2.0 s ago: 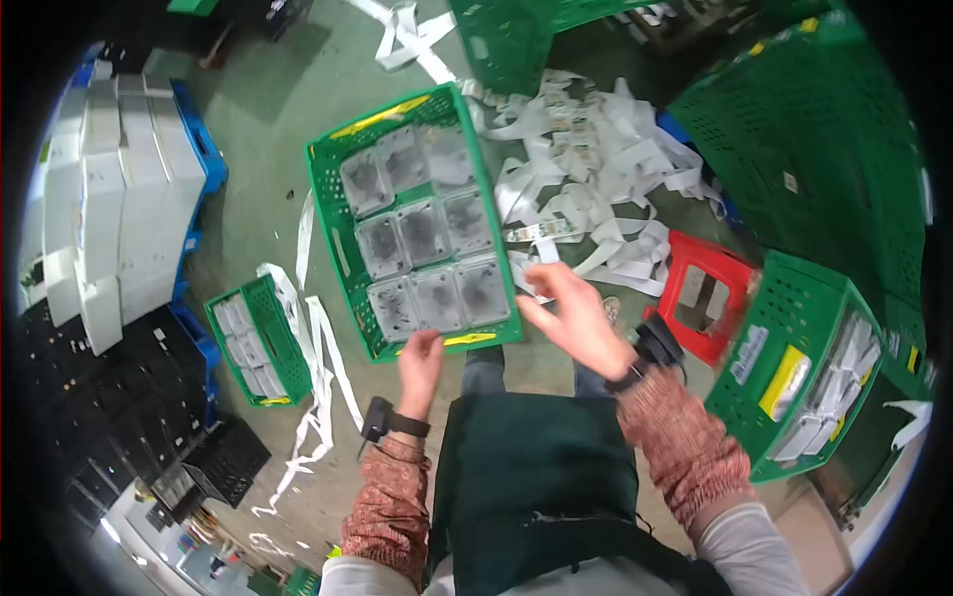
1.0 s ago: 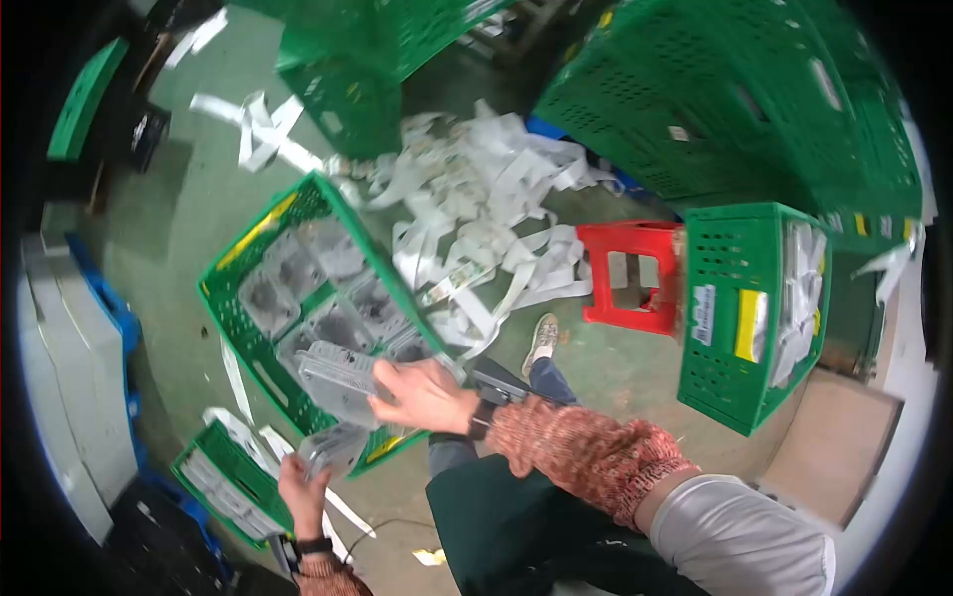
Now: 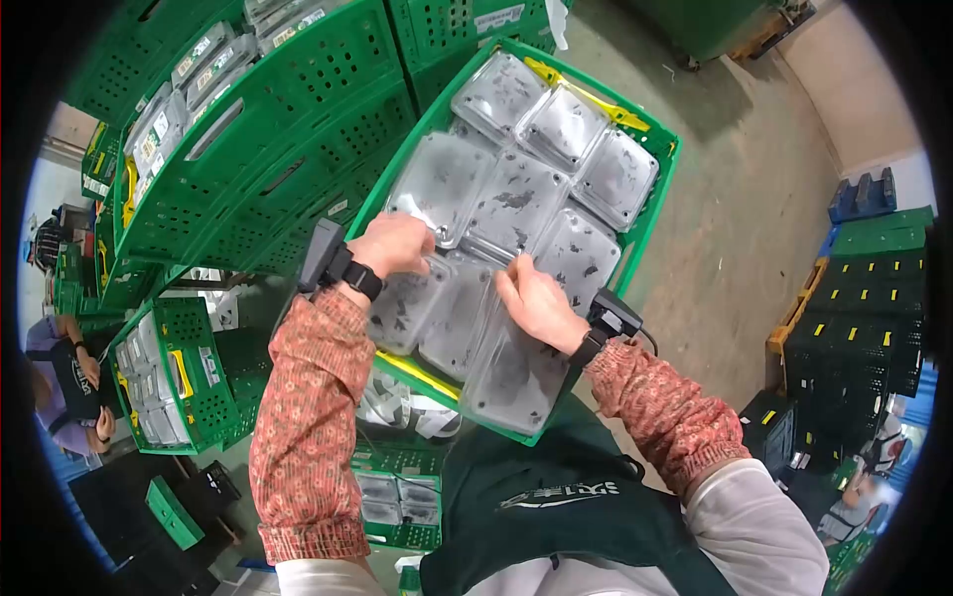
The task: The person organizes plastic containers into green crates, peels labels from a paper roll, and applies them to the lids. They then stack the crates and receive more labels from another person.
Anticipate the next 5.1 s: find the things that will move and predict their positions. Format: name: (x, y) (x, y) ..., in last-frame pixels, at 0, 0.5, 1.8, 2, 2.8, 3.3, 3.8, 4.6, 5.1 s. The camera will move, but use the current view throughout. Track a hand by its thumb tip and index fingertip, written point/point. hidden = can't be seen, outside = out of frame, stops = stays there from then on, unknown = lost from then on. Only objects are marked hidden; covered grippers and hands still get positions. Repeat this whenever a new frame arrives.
long paper strip of labels: hidden hidden (406, 428) (404, 442) (423, 533) (343, 583) (373, 571) (318, 589) (366, 539)
left hand: (420, 269)/(422, 249) (287, 380)/(269, 364) (462, 499)/(451, 497) (451, 498)/(443, 494) (428, 469)/(421, 450) (359, 576)/(352, 566) (328, 547)/(324, 538) (242, 592)/(267, 558) (379, 536)/(372, 521)
right hand: (501, 279)/(520, 279) (449, 382)/(436, 353) (421, 440)/(422, 436) (427, 461)/(426, 456) outside outside/(325, 593) (385, 589)/(380, 587) outside/(325, 595) (376, 551)/(371, 546)

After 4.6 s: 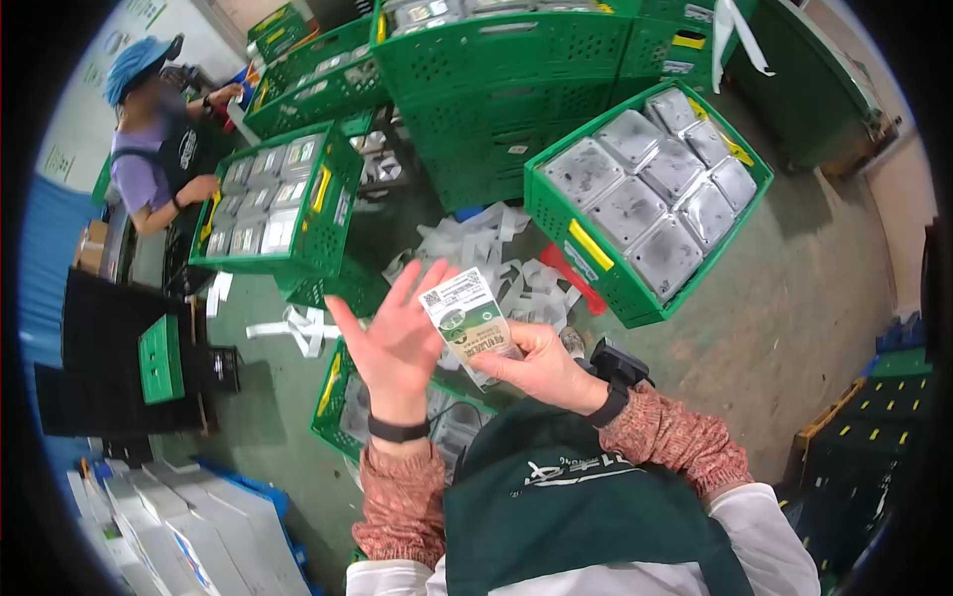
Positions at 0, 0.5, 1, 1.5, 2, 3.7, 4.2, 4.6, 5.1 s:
long paper strip of labels: (469, 320) (578, 261) (602, 229) (580, 187) (579, 171) hidden (366, 182) (384, 185) (416, 157)
green and white label: hidden hidden (625, 153) (580, 170) stops
left hand: (330, 297)/(427, 262) (578, 276)/(580, 259) (603, 239)/(602, 234) (575, 207)/(575, 206) (573, 177)/(573, 179) unknown
right hand: (478, 361)/(462, 342) (596, 260)/(598, 248) (640, 148)/(645, 145) (601, 165)/(596, 155) (597, 158)/(597, 158) unknown

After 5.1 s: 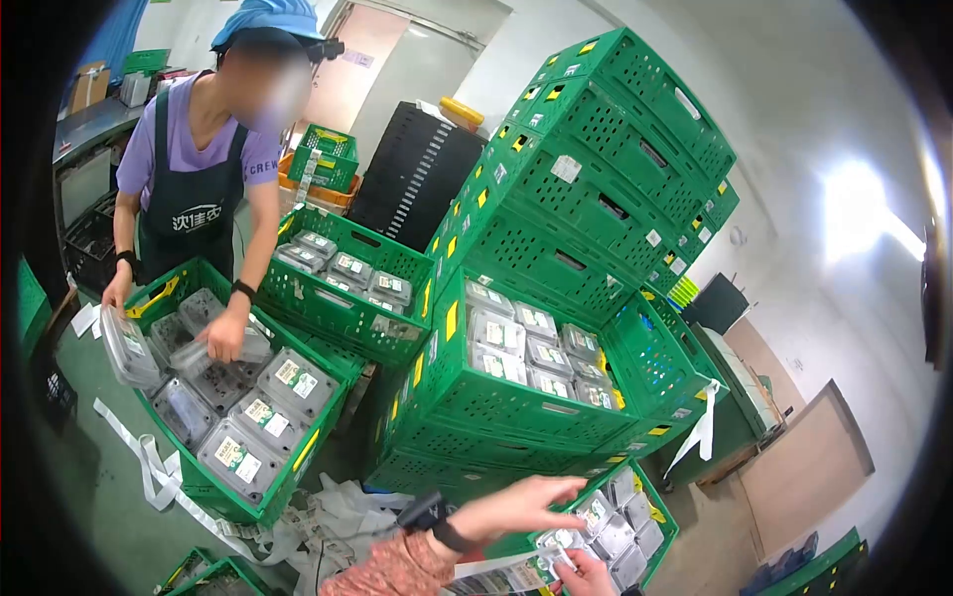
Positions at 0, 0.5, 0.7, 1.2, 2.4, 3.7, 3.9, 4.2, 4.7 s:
long paper strip of labels: (529, 566) (554, 560) (560, 568) (593, 573) (620, 574) (602, 586) (625, 578) (624, 587) (628, 592)
left hand: (578, 524)/(584, 485) (569, 551)/(574, 545) (575, 554)/(580, 550) (585, 565)/(578, 563) (619, 576)/(622, 571) (600, 592)/(598, 590) (622, 581)/(618, 579) (626, 590)/(621, 588) outside/(620, 595)
right hand: (557, 567)/(552, 560) (562, 559)/(565, 555) (573, 563)/(575, 559) (619, 561)/(621, 559) (634, 529)/(640, 522) (623, 572)/(621, 560) (632, 577)/(633, 571) (666, 565)/(672, 562) (642, 591)/(642, 579)

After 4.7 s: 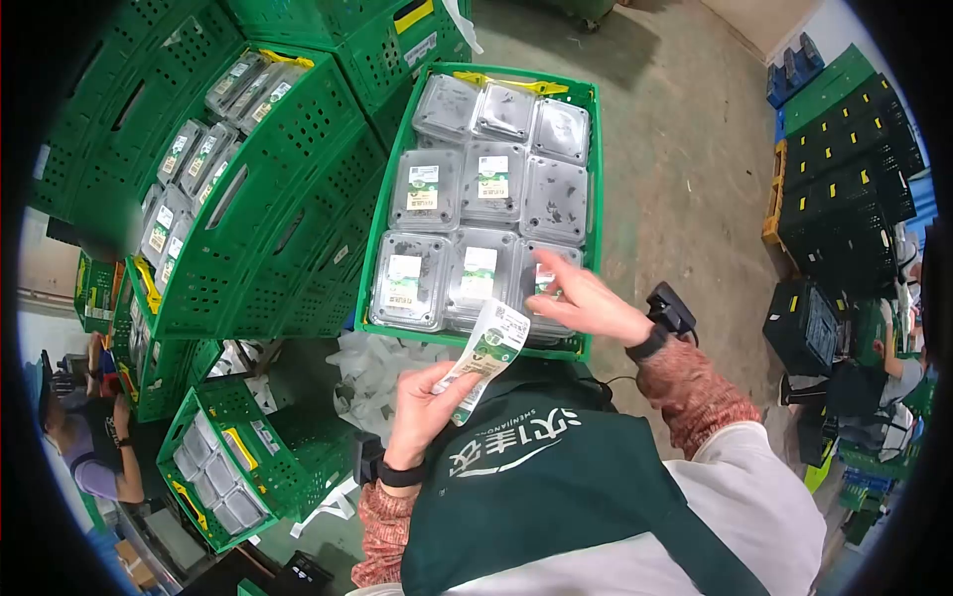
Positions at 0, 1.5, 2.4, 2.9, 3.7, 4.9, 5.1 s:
long paper strip of labels: (488, 352) (461, 324) (471, 286) (473, 251) (466, 231) (471, 350) (466, 326)
left hand: (474, 378)/(476, 369) (452, 297)/(453, 308) (467, 310)/(468, 299) (474, 257)/(473, 258) (471, 251)/(460, 231) (479, 365)/(482, 357) (473, 337)/(480, 335)
right hand: (534, 311)/(532, 274) (472, 297)/(478, 281) (506, 174)/(501, 134) (499, 213)/(501, 204) (477, 212)/(470, 196) (450, 125)/(425, 93) (449, 145)/(419, 117)

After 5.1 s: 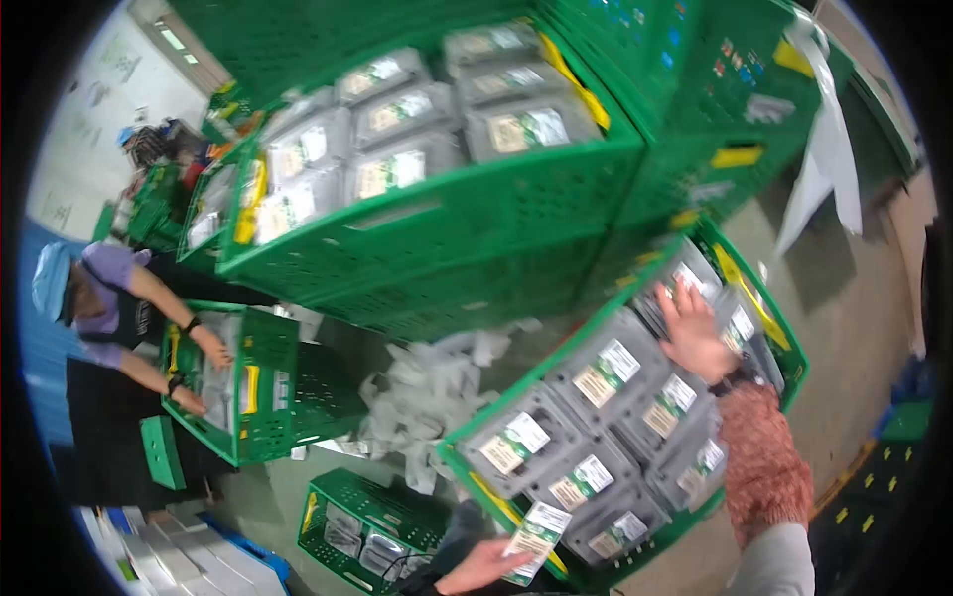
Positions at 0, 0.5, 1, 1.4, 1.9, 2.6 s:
green plastic crate: (625, 410) (642, 408) (538, 458) (265, 506) (186, 352) (201, 381)
long paper strip of labels: (535, 541) (542, 539) (332, 515) (73, 441) hidden hidden
left hand: (531, 559)/(537, 556) (535, 563)/(544, 560) (335, 531)/(338, 516) (82, 468)/(84, 442) unknown
right hand: (665, 342)/(664, 287) (749, 286)/(760, 290) (758, 422)/(768, 430) (882, 492)/(879, 468) unknown

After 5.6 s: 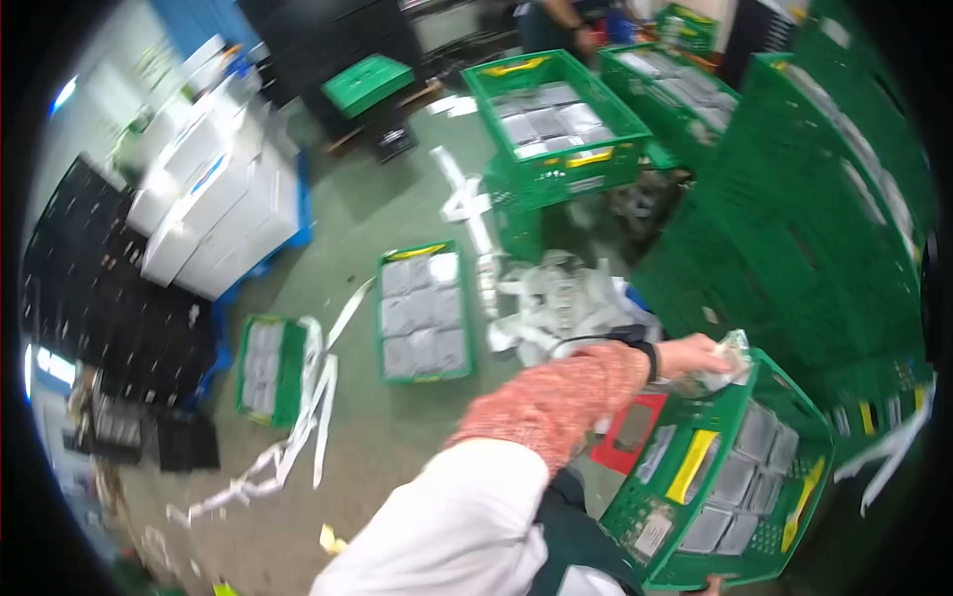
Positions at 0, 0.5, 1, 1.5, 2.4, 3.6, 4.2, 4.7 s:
green plastic crate: (722, 477) (723, 443) stops
long paper strip of labels: (722, 362) (596, 373) (635, 405) (670, 428) (696, 414) (688, 395) (690, 393) (690, 387)
green and white label: hidden hidden hidden hidden hidden (745, 396) (717, 375) (773, 368)
left hand: (726, 377)/(734, 377) (586, 387)/(597, 386) (614, 411)/(624, 405) (664, 421)/(669, 420) (684, 418)/(688, 417) (680, 391)/(679, 388) (678, 389)/(679, 385) (679, 383)/(680, 380)
right hand: (718, 573)/(721, 566) (689, 525)/(691, 520) (704, 504)/(738, 499) (670, 444)/(675, 446) (777, 429)/(776, 433) (753, 407)/(756, 411) (735, 381)/(738, 377) (750, 367)/(762, 355)

